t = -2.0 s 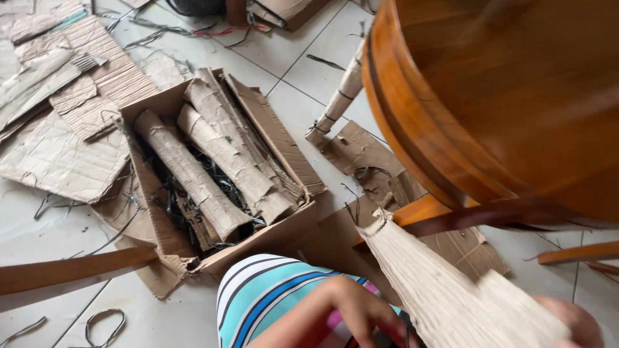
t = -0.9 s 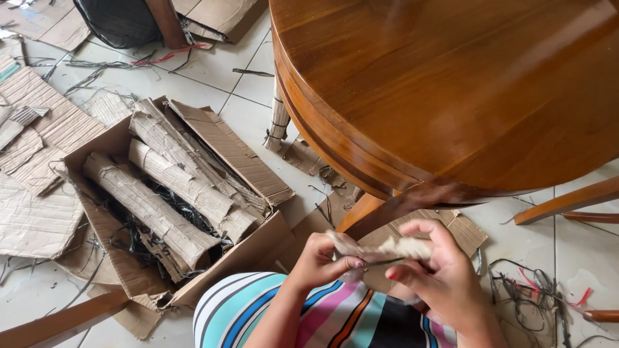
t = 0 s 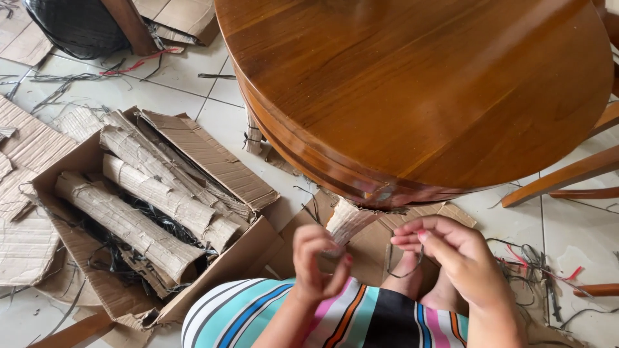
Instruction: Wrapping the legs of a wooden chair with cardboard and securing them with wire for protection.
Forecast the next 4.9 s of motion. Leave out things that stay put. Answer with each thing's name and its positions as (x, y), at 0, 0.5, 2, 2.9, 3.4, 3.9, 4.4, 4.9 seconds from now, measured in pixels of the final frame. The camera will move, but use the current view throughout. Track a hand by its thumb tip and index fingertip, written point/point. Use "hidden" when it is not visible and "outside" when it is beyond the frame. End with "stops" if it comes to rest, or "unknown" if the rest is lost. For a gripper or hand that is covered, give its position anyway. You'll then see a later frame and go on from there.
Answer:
grey tie string: (402, 266) (390, 261) (411, 251) hidden hidden hidden (340, 202) (327, 201)
left hand: (346, 249)/(332, 238) (363, 262)/(365, 283) (341, 245)/(348, 249) (326, 207)/(334, 195) (338, 193)/(346, 189) (341, 195)/(335, 199) (347, 185)/(358, 186) (338, 196)/(338, 190)
right hand: (420, 232)/(403, 231) (396, 278)/(388, 271) (446, 281)/(460, 298) (393, 214)/(388, 224) (389, 207)/(387, 213) (384, 207)/(385, 206) (373, 207)/(378, 200) (391, 219)/(396, 217)

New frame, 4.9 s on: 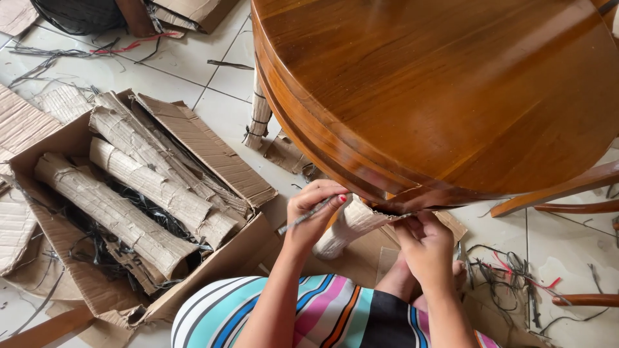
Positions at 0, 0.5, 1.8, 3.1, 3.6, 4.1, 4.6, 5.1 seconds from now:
grey tie string: (334, 201) (368, 221) (373, 223) (356, 221) (364, 211) (360, 213) (360, 209) (354, 207)
left hand: (346, 197)/(347, 191) (360, 229)/(364, 227) (370, 226)/(379, 223) (348, 217)/(344, 219) (345, 197)/(340, 206) (358, 221)/(363, 217) (354, 216)/(352, 216) (354, 219)/(345, 215)
right hand: (396, 223)/(401, 221) (376, 222)/(387, 229) (393, 230)/(384, 233) (368, 240)/(374, 238) (383, 242)/(381, 243) (356, 236)/(360, 230) (367, 223)/(367, 218) (366, 222)/(363, 216)

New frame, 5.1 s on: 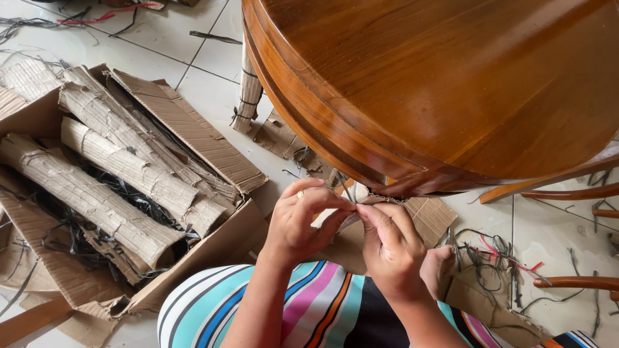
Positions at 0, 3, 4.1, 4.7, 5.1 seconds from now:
grey tie string: (351, 196) hidden (357, 215) stops
dark grey tie string: hidden hidden (273, 238) (349, 255) (360, 205)
bunch of dark tie strings: hidden (157, 210) (228, 198) (285, 184) (285, 184)
left hand: (351, 209)/(342, 204) (374, 277)/(369, 265) (236, 202)/(268, 188) (281, 214)/(257, 240) (310, 202)/(315, 181)
right hand: (364, 212)/(360, 206) (180, 248)/(179, 226) (301, 255)/(302, 236) (393, 259)/(392, 256) (389, 214)/(389, 211)

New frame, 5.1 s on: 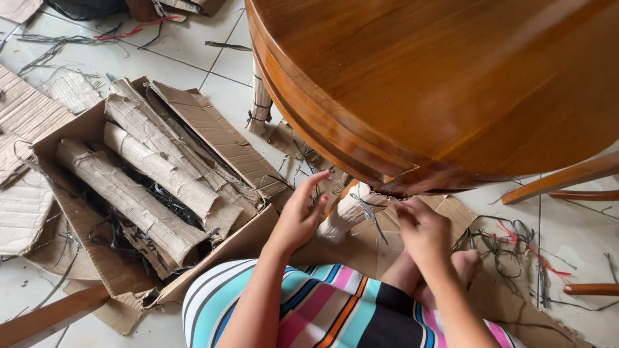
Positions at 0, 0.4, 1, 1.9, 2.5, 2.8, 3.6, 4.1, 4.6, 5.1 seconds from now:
dark grey tie string: (372, 201) (340, 188) (325, 214) (342, 222) (345, 236) (346, 230) (349, 241) (329, 221) (344, 213) (343, 222)
left hand: (323, 197)/(328, 177) (338, 193)/(350, 177) (321, 216)/(320, 214) (347, 235)/(346, 235) (340, 230)/(342, 236) (345, 247)/(343, 245) (341, 247)/(340, 247) (318, 193)/(318, 198) (330, 201)/(330, 210) (341, 219)/(342, 221)
right hand: (401, 209)/(402, 207) (376, 206)/(375, 213) (378, 220)/(377, 229) (355, 238)/(344, 228) (360, 249)/(349, 253) (350, 247)/(351, 231) (356, 243)/(345, 245) (333, 253)/(331, 254) (369, 246)/(363, 251) (341, 259)/(339, 260)

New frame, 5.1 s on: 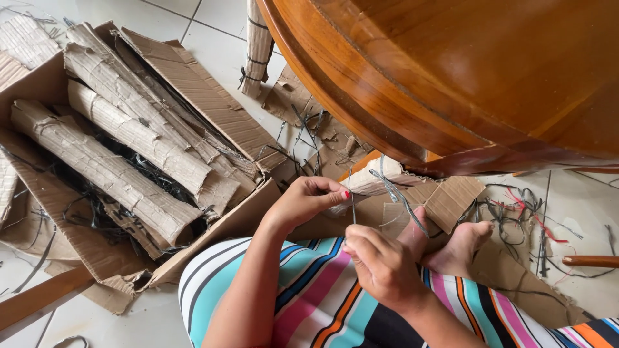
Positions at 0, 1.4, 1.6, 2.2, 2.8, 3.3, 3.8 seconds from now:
left hand: (348, 196)/(349, 197) (353, 199)/(351, 196) (352, 200)/(349, 199) (345, 198)/(343, 195) (346, 203)/(347, 201) (338, 185)/(333, 182) (320, 181)/(323, 176)
right hand: (352, 244)/(349, 244) (345, 203)/(345, 200) (349, 202)/(349, 195) (355, 203)/(362, 202) (355, 204)/(360, 202) (352, 215)/(355, 212) (364, 221)/(364, 216)

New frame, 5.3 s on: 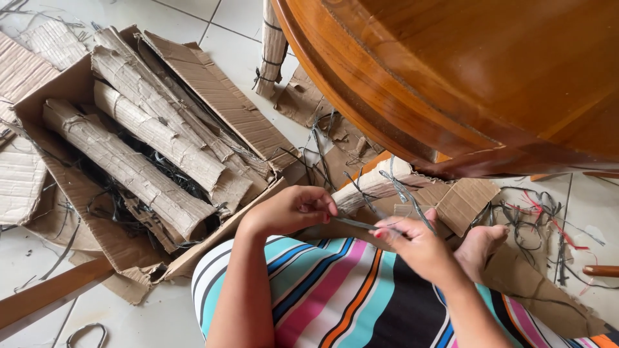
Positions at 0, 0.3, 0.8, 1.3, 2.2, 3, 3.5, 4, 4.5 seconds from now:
grey tie string: (358, 224) (424, 198) (374, 195) (328, 192) (361, 201) (378, 181) (365, 182) (381, 192) (386, 187)
left hand: (327, 218)/(334, 218) (312, 214)/(318, 210) (338, 172)/(356, 143) (323, 199)/(319, 191) (353, 204)/(352, 209) (375, 186)/(369, 190) (361, 194)/(357, 195) (377, 201)/(388, 189) (381, 188)/(389, 191)
right hand: (378, 232)/(373, 233) (433, 211)/(428, 208) (414, 189)/(416, 202) (377, 199)/(383, 208) (372, 192)/(373, 191) (392, 173)/(393, 173) (396, 197)/(396, 191) (392, 205)/(386, 206) (391, 191)/(388, 184)

